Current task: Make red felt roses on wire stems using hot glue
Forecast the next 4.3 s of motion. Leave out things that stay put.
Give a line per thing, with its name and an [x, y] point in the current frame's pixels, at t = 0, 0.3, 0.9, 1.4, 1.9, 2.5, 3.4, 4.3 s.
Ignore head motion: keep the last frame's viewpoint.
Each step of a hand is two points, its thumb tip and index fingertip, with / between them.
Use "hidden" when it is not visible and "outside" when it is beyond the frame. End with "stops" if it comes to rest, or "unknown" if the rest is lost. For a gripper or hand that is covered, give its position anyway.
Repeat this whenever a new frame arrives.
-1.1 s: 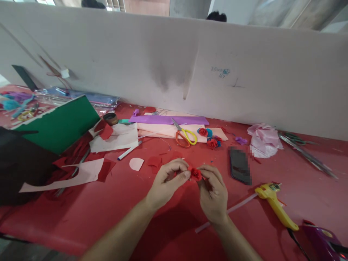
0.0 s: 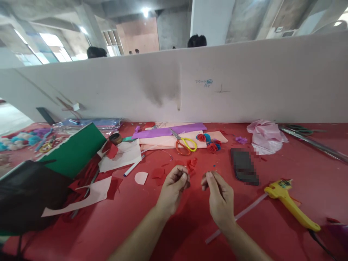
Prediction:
red felt rose: [191, 166] [186, 165] [196, 170] [192, 166] [191, 170] [197, 177] [200, 183] [196, 173]
left hand: [188, 174]/[186, 174] [186, 172]/[183, 172] [196, 176]/[195, 177] [193, 173]/[193, 179] [190, 173]/[191, 176] [196, 181]/[196, 184] [197, 186]/[196, 189] [196, 181]/[198, 179]
right hand: [207, 175]/[202, 183] [205, 172]/[201, 175] [200, 177]/[197, 172] [197, 180]/[194, 171] [203, 175]/[200, 171] [206, 178]/[206, 183] [208, 174]/[210, 186] [194, 182]/[193, 177]

